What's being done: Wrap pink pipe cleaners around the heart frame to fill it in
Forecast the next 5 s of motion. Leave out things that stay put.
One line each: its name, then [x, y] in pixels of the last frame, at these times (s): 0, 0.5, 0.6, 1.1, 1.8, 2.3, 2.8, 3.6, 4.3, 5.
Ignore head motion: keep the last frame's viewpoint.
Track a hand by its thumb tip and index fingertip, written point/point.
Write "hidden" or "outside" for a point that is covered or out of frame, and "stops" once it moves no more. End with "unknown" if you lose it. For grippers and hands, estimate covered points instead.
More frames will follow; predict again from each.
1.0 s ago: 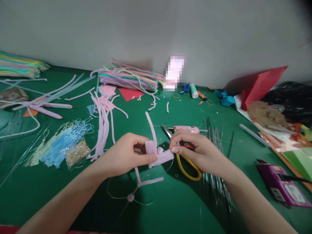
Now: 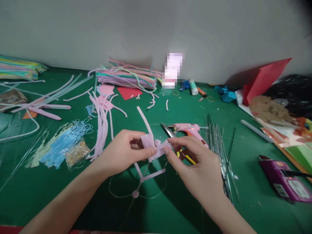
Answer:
left hand: [160, 151]/[155, 153] [158, 153]/[155, 154] [159, 154]/[156, 154] [159, 157]/[156, 154] [159, 158]/[157, 155] [159, 157]/[156, 155] [159, 155]/[155, 155] [162, 152]/[159, 151] stops
right hand: [168, 147]/[167, 143] [164, 145]/[165, 149] [162, 145]/[165, 149] [164, 147]/[169, 152] [164, 145]/[166, 153] [165, 145]/[165, 151] [165, 145]/[166, 151] [162, 147]/[165, 151] [162, 146]/[165, 152] [161, 150]/[165, 153]

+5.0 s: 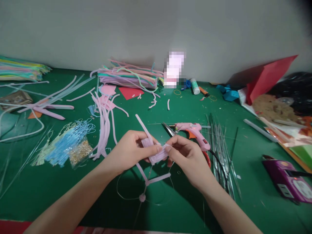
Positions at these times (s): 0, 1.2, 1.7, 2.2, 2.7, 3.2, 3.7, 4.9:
wire heart frame wrapped with pink pipe cleaners: [153, 161] [153, 161] [154, 161] [153, 162] [153, 162] [153, 162] [151, 160] [162, 155]
left hand: [164, 150]/[161, 149] [165, 151]/[161, 151] [165, 151]/[161, 150] [165, 152]/[161, 152] [164, 152]/[161, 151] [165, 153]/[161, 150] [163, 146]/[159, 148] [157, 132]/[166, 150]
right hand: [163, 149]/[167, 152] [165, 148]/[170, 154] [164, 146]/[167, 153] [165, 145]/[168, 153] [168, 147]/[166, 150] [164, 145]/[166, 150] [168, 141]/[165, 149] [173, 136]/[170, 143]

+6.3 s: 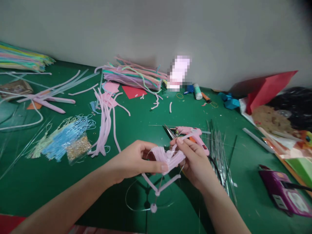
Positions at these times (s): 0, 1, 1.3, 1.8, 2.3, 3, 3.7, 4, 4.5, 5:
wire heart frame wrapped with pink pipe cleaners: [164, 171] [157, 162] [156, 160] [155, 160] [157, 165] [157, 172] [156, 171] stops
pink hot glue gun: [193, 133] [193, 133] [193, 133] [193, 133] [206, 127] [202, 138] stops
left hand: [170, 170]/[166, 166] [165, 153]/[154, 156] [164, 153]/[160, 154] [165, 151]/[162, 153] [166, 158]/[163, 159] [167, 167]/[162, 168] stops
right hand: [177, 139]/[171, 144] [174, 141]/[169, 149] [173, 140]/[170, 149] [197, 143]/[206, 143] [201, 136]/[208, 135] [199, 149]/[208, 155] [199, 149]/[208, 155] [200, 149]/[210, 156] stops

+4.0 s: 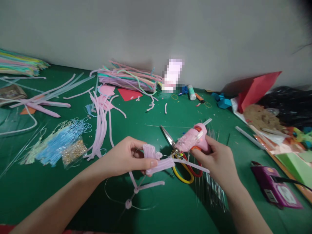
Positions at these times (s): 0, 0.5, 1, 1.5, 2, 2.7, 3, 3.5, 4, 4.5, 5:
pink hot glue gun: [193, 137] [192, 137] [192, 137] [190, 137] [192, 137] [190, 131] stops
right hand: [193, 148]/[202, 154] [193, 148]/[203, 155] [193, 148]/[203, 155] [192, 148]/[203, 154] [192, 148]/[203, 155] [188, 135]/[195, 137] [180, 156]/[178, 145] [180, 150]/[179, 149] [182, 143]/[173, 143] [167, 154]/[167, 160] [166, 150]/[165, 159]

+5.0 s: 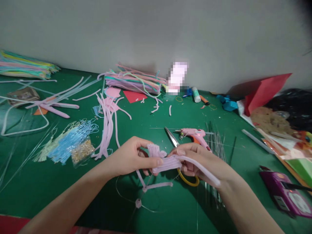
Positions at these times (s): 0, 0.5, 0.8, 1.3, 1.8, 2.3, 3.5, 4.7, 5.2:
wire heart frame wrapped with pink pipe cleaners: [155, 170] [155, 169] [155, 169] [154, 168] [154, 169] [156, 168] [159, 167] [162, 171] [161, 171]
left hand: [167, 166]/[162, 165] [166, 162]/[160, 164] [166, 162]/[160, 164] [165, 162]/[160, 164] [166, 162]/[160, 163] [165, 162]/[162, 164] [165, 154]/[160, 154] [166, 151]/[159, 157] [165, 149]/[160, 154]
right hand: [173, 152]/[172, 160] [171, 160]/[171, 162] [167, 160]/[172, 161] [170, 159]/[170, 159] [171, 156]/[173, 162] [180, 147]/[179, 155] [171, 149]/[173, 157] [164, 154]/[164, 156] [165, 153]/[163, 157]

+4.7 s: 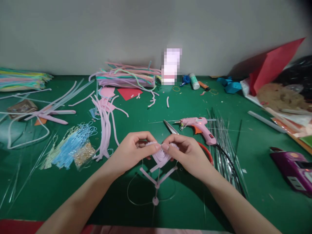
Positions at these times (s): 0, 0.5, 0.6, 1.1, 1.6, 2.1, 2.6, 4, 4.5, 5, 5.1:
wire heart frame wrapped with pink pipe cleaners: [159, 166] [159, 166] [160, 167] [160, 166] [157, 164] [158, 164] [158, 165] [159, 161] [159, 163] [156, 159] [154, 157]
left hand: [162, 146]/[156, 152] [161, 143]/[157, 148] [160, 143]/[156, 150] [161, 144]/[156, 151] [158, 141]/[153, 149] [158, 145]/[154, 150] [166, 155]/[158, 163] [164, 153]/[162, 160] [165, 155]/[163, 159] [163, 147]/[161, 152] [160, 143]/[159, 148]
right hand: [160, 148]/[162, 150] [162, 147]/[161, 151] [162, 148]/[162, 151] [164, 142]/[163, 151] [179, 135]/[176, 140] [169, 141]/[166, 147] [168, 141]/[168, 150] [174, 141]/[178, 151] [173, 140]/[181, 153] [177, 137]/[177, 152] [187, 129]/[180, 137]

